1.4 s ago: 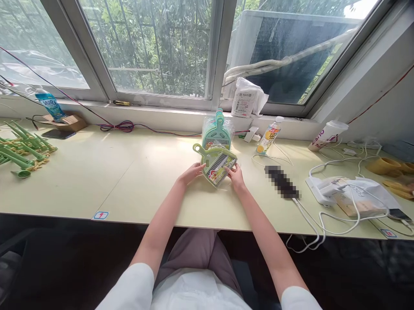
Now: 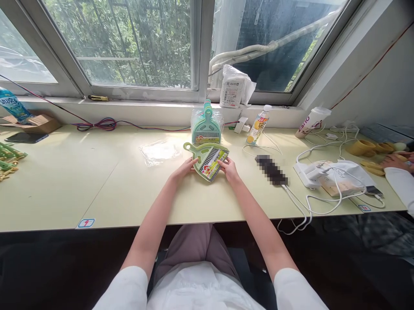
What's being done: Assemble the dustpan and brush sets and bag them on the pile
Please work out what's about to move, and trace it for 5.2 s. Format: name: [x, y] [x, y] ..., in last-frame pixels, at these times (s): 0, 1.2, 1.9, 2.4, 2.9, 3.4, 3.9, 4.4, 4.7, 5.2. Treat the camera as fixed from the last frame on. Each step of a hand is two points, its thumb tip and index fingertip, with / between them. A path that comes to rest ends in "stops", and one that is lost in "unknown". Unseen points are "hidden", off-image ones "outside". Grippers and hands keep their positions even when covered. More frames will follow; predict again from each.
light green dustpan: [209, 160] [208, 165] [199, 165] [197, 169] [194, 168] [199, 170] [217, 173] stops
green hand brush with gray bristles: [209, 161] [206, 171] [228, 165] [226, 173] [231, 173] [225, 173] [218, 176] stops
colorful label card: [213, 164] [237, 152] stops
left hand: [197, 157]/[198, 155] [202, 158]/[205, 163] [189, 155]/[192, 158] [187, 159]/[186, 160] [183, 158]/[182, 161] [189, 160]/[188, 164] [202, 167]/[204, 163] [200, 168]/[204, 169] stops
right hand: [218, 160]/[220, 157] [210, 163]/[212, 162] [232, 154]/[230, 161] [222, 164]/[226, 165] [226, 166]/[228, 165] [221, 165]/[223, 164] [212, 168]/[214, 168] [209, 171]/[212, 170] stops

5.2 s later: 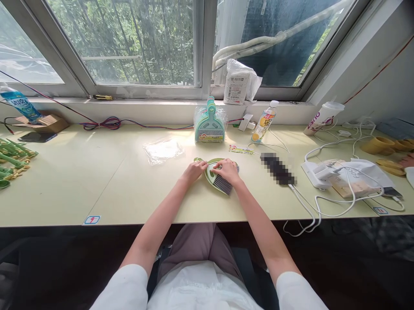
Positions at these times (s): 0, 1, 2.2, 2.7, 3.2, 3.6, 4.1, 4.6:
light green dustpan: [219, 174] [220, 174] [202, 154] [200, 154] [199, 153] [202, 154] [205, 154] [206, 155]
green hand brush with gray bristles: [221, 177] [221, 177] [201, 156] [200, 155] [199, 154] [202, 155] [204, 154] [206, 155]
colorful label card: [241, 150] [241, 150] [241, 150] [229, 154] [229, 156] [229, 152] [207, 157] [208, 157]
left hand: [202, 168]/[207, 167] [204, 169]/[208, 169] [194, 154]/[195, 153] [194, 154]/[194, 152] [193, 154]/[193, 151] [197, 155]/[196, 150] [201, 157]/[199, 152] [203, 162]/[201, 152]
right hand: [212, 170]/[214, 170] [213, 169]/[215, 169] [228, 157]/[233, 151] [225, 156]/[224, 157] [222, 159]/[222, 156] [228, 153]/[224, 151] [206, 164]/[200, 163] [218, 154]/[225, 147]

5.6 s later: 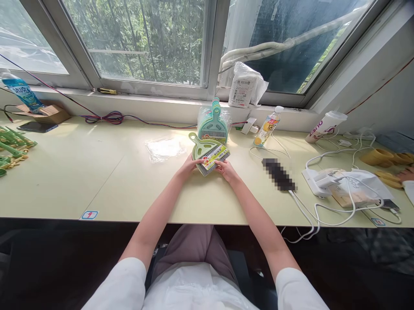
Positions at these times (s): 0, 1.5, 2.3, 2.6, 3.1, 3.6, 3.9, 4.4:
clear plastic bag: [165, 150] [171, 152] [171, 152] [172, 152] [174, 150] [177, 151] [179, 150] [198, 143]
left hand: [206, 160]/[205, 150] [184, 160]/[192, 155] [184, 161]/[192, 156] [186, 159]/[191, 155] [183, 162]/[189, 154] [186, 160]/[190, 153] [185, 159]/[188, 149] [189, 159]/[198, 148]

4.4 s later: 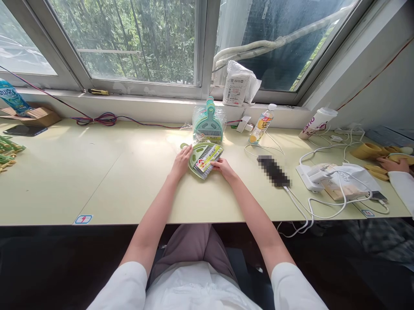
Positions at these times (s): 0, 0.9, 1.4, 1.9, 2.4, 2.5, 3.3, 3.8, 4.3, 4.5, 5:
light green dustpan: [203, 159] [204, 153] [208, 151] [204, 152] [205, 152] [205, 152] [206, 150] [207, 152] [202, 153] [200, 155] [198, 158]
green hand brush with gray bristles: [202, 159] [204, 153] [208, 151] [204, 152] [205, 152] [205, 152] [206, 150] [207, 152] [203, 153] [200, 155] [198, 157]
clear plastic bag: [193, 143] [200, 133] [206, 135] [205, 135] [204, 136] [205, 136] [206, 143] [206, 147] [200, 152] [197, 155] [195, 158]
left hand: [185, 158]/[193, 147] [195, 152]/[197, 149] [198, 155]/[202, 153] [195, 152]/[197, 149] [196, 153]/[199, 151] [198, 155]/[199, 151] [204, 162]/[203, 153] [197, 154]/[192, 141] [201, 158]/[202, 155] [201, 159]/[200, 159] [200, 158]/[199, 158]

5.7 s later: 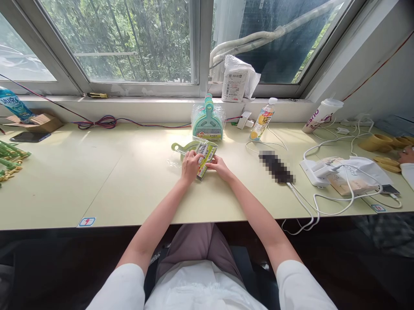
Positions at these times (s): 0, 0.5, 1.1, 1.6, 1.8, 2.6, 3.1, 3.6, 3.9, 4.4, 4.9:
light green dustpan: [198, 157] [201, 153] [203, 151] [207, 147] stops
green hand brush with gray bristles: [199, 156] [202, 152] [203, 150] [207, 147] stops
colorful label card: [206, 159] [208, 156] [210, 154] stops
clear plastic bag: [195, 157] [199, 153] [202, 151] [207, 146] [207, 145] [208, 146] [209, 146] [209, 147] [210, 147] [210, 149] [209, 151]
left hand: [197, 157]/[203, 155] [200, 162]/[205, 150] [201, 162]/[209, 153] [197, 152]/[181, 140] [194, 149]/[192, 143] [201, 155]/[207, 152] [204, 157]/[207, 149] [205, 160]/[205, 150] stops
right hand: [205, 164]/[205, 156] [207, 162]/[208, 155] [208, 160]/[210, 153] [213, 156]/[215, 151] stops

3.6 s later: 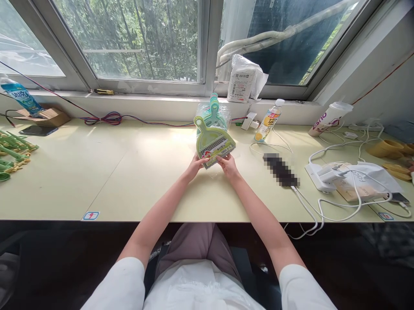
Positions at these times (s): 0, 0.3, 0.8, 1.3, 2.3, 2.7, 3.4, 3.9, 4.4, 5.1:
light green dustpan: [213, 145] [214, 145] [213, 146] [213, 146] [204, 146] [207, 150] [215, 147] [216, 146] [215, 140] [211, 131]
green hand brush with gray bristles: [213, 145] [214, 145] [213, 146] [213, 146] [204, 146] [207, 150] [215, 147] [216, 147] [215, 141] [211, 132]
colorful label card: [217, 151] [218, 152] [217, 151] [217, 152] [207, 151] [209, 157] [215, 155] [215, 154] [215, 148] [211, 137]
clear plastic bag: [213, 146] [214, 147] [213, 149] [213, 150] [207, 148] [208, 152] [215, 148] [216, 147] [215, 141] [211, 131]
left hand: [209, 159]/[209, 150] [210, 160]/[208, 152] [209, 159]/[208, 152] [209, 160]/[208, 152] [196, 156]/[197, 152] [201, 161]/[203, 155] [206, 160]/[205, 151] [200, 156]/[200, 158] [201, 150]/[201, 150] [198, 139]/[191, 134]
right hand: [217, 156]/[221, 152] [217, 157]/[221, 152] [217, 156]/[221, 153] [217, 156]/[219, 153] [223, 152]/[221, 148] [223, 152]/[222, 153] [227, 153]/[231, 147] [227, 153]/[232, 150] [228, 148]/[231, 143] [224, 137]/[230, 131]

